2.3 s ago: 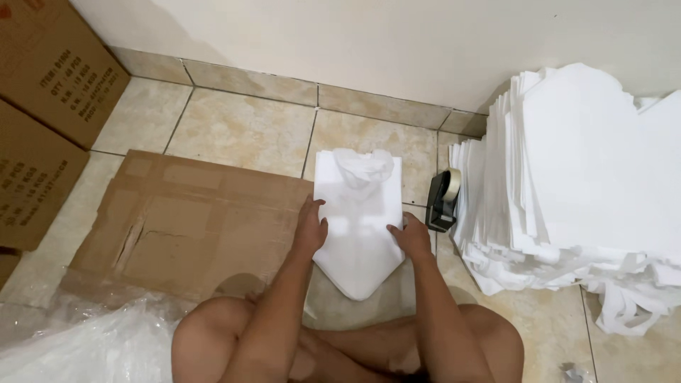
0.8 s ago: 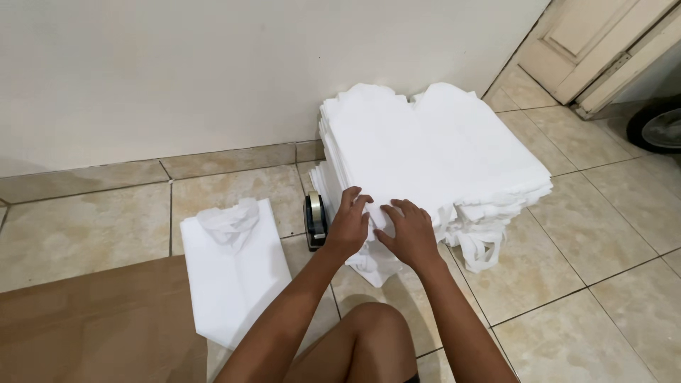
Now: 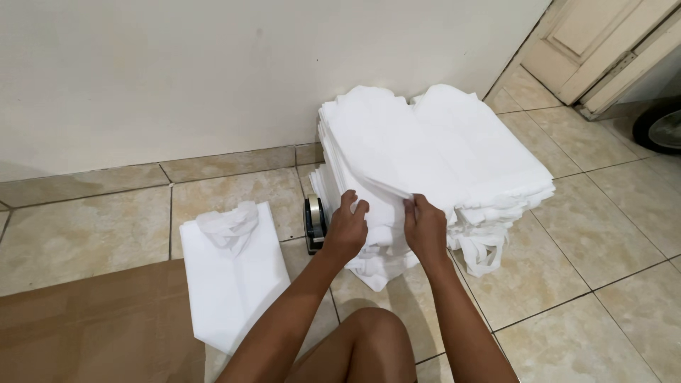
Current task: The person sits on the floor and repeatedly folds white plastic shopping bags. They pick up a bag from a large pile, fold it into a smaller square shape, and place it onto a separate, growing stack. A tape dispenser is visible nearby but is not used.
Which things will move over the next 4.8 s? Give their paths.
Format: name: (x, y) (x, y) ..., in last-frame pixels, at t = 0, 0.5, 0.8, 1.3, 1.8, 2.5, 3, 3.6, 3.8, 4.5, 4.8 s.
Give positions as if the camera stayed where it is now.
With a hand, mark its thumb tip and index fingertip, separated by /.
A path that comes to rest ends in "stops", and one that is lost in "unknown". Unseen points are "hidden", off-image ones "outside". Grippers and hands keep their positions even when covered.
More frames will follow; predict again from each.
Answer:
white tote bag: (389, 149) (411, 146) (467, 119) (400, 184) (280, 284) (237, 309) (249, 341) (240, 343) (240, 340) (239, 334) (242, 318)
left hand: (364, 225)/(368, 213) (366, 228)/(377, 215) (364, 232)/(375, 216) (377, 198)/(343, 173) (266, 248)/(268, 249) (178, 289)/(187, 280) (178, 305)/(190, 279) (202, 264)/(236, 240) (217, 261)/(240, 240) (215, 233)/(224, 230) (215, 218)/(218, 210)
right hand: (410, 208)/(409, 206) (471, 195)/(466, 194) (545, 190)/(536, 200) (503, 198)/(479, 182) (371, 266)/(357, 228) (268, 298)/(259, 282) (269, 334)/(257, 323) (254, 337)/(238, 331) (248, 334)/(232, 327) (236, 301)/(224, 287) (232, 242)/(225, 229)

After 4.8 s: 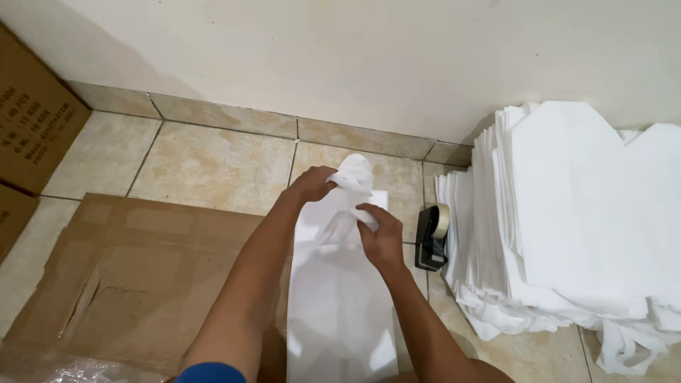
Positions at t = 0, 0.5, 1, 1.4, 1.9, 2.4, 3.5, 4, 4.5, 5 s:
white tote bag: (340, 303) (338, 271) (338, 261) (339, 264) (338, 266) (337, 269) (343, 254) stops
left hand: (339, 190)/(342, 182) (332, 178)/(339, 174) (334, 178)/(336, 172) (333, 182)/(337, 175) (331, 197)/(338, 186) (296, 229)/(303, 202) (332, 346)/(338, 326) (341, 324)/(342, 319) (342, 310)/(336, 307) (342, 312)/(339, 307)
right hand: (362, 228)/(359, 212) (360, 164)/(357, 152) (340, 225)/(351, 197) (352, 258)/(384, 233) (349, 267)/(380, 245) (357, 264)/(382, 244) (348, 346)/(347, 337) (350, 330)/(349, 326) (345, 354)/(347, 338) (350, 326)/(352, 324)

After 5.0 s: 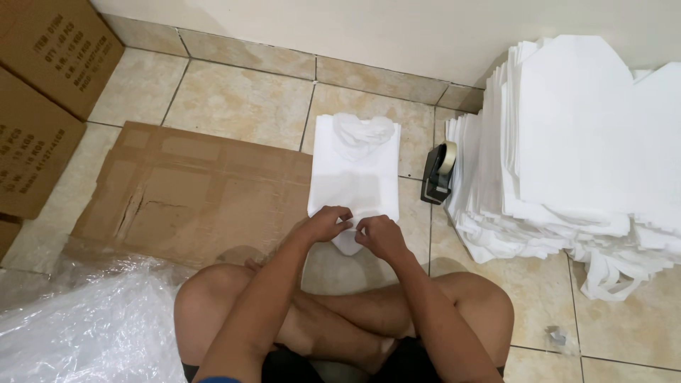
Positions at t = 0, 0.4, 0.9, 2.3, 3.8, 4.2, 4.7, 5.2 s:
left hand: (352, 230)/(350, 227) (350, 239)/(349, 227) (348, 224)/(346, 223) (351, 226)/(348, 223) (347, 246)/(344, 238) (350, 223)/(349, 223) (351, 224)/(348, 226) (348, 233)/(348, 223)
right hand: (359, 240)/(361, 240) (362, 235)/(362, 234) (348, 262)/(350, 253) (357, 229)/(360, 234) (361, 243)/(360, 233) (357, 250)/(360, 241) (359, 235)/(362, 236) (362, 222)/(364, 227)

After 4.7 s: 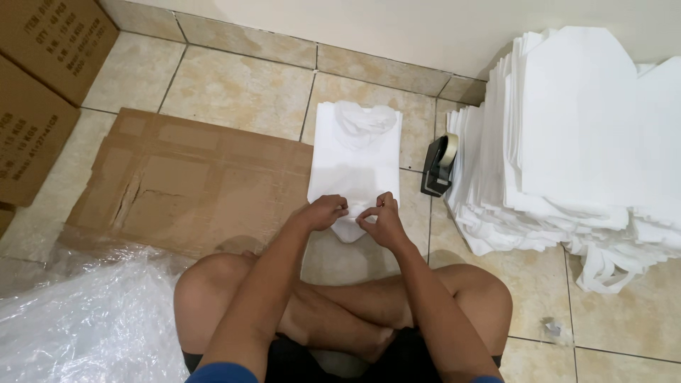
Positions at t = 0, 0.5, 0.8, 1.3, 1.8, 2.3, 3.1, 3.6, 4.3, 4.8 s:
white tote bag: (580, 116) (580, 116) (580, 116) (580, 116) (580, 116) (580, 116) (580, 116) (586, 111) outside (574, 234)
left hand: (351, 213)/(347, 216) (347, 223)/(348, 213) (347, 214)/(347, 204) (349, 213)/(347, 204) (349, 211)/(347, 200) (352, 226)/(347, 210) (336, 229)/(339, 221) (398, 205)/(400, 199) (586, 176)/(602, 133) (512, 182)/(499, 186)
right hand: (359, 225)/(362, 226) (362, 212)/(363, 218) (350, 248)/(353, 235) (356, 223)/(359, 225) (345, 248)/(349, 240) (358, 216)/(362, 220) (356, 221)/(357, 218) (521, 193)/(542, 176) outside (623, 278)/outside

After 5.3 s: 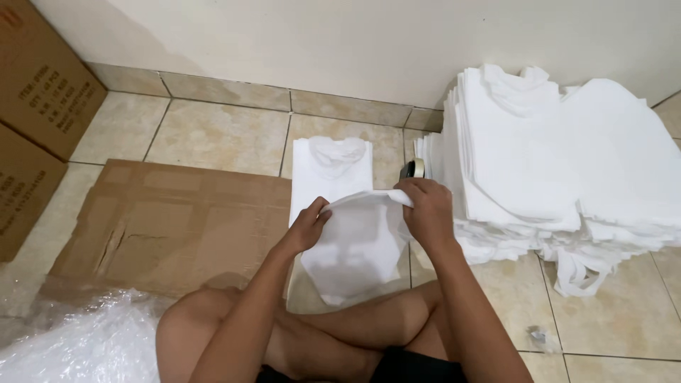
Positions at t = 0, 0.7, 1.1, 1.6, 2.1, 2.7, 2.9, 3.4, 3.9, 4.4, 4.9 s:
white tote bag: (353, 245) (340, 254) (334, 251) (330, 248) (329, 249) (328, 246) (328, 232) (323, 203) (324, 199) stops
left hand: (328, 218)/(330, 222) (310, 213)/(318, 207) (310, 189)/(321, 165) (313, 183)/(334, 169) (314, 185)/(334, 170) (318, 159)/(331, 158) (323, 147)/(330, 147) (318, 140)/(329, 139) (325, 135)/(332, 135) (321, 140)/(330, 137) (317, 157)/(330, 147)
right hand: (411, 205)/(397, 192) (362, 223)/(354, 210) (352, 230)/(345, 221) (343, 220)/(335, 211) (339, 221)/(332, 212) (338, 213)/(332, 202) (337, 185)/(332, 175) (320, 157)/(317, 145) (335, 196)/(346, 185) (333, 216)/(349, 195) (328, 219)/(348, 197)

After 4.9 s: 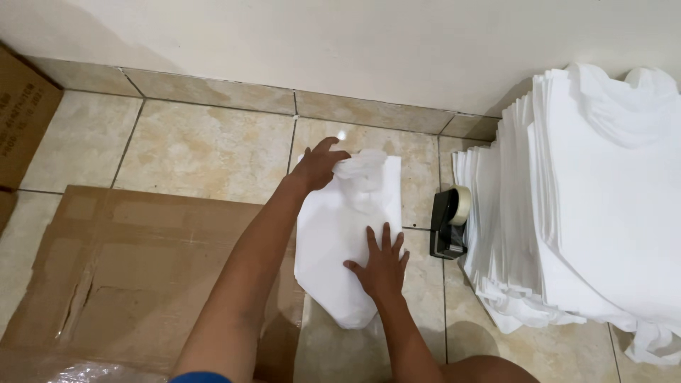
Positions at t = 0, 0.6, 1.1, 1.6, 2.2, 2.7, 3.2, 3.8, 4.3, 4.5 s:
white tote bag: (617, 191) (617, 191) (617, 191) (617, 191) (614, 191) (637, 240) (657, 281) (397, 283) (364, 209) (350, 214)
left hand: (331, 177)/(348, 163) (324, 216)/(351, 195) (352, 206)/(359, 179) (414, 270)/(416, 255) (399, 310)/(395, 287) (398, 301)/(394, 281) (464, 323)/(475, 296) (355, 297)/(340, 256) (319, 229)/(296, 196) (316, 259)/(306, 231)
right hand: (347, 266)/(371, 234) (389, 249)/(393, 224) (391, 237)/(396, 224) (520, 259)/(525, 244) (628, 268)/(614, 253) unknown

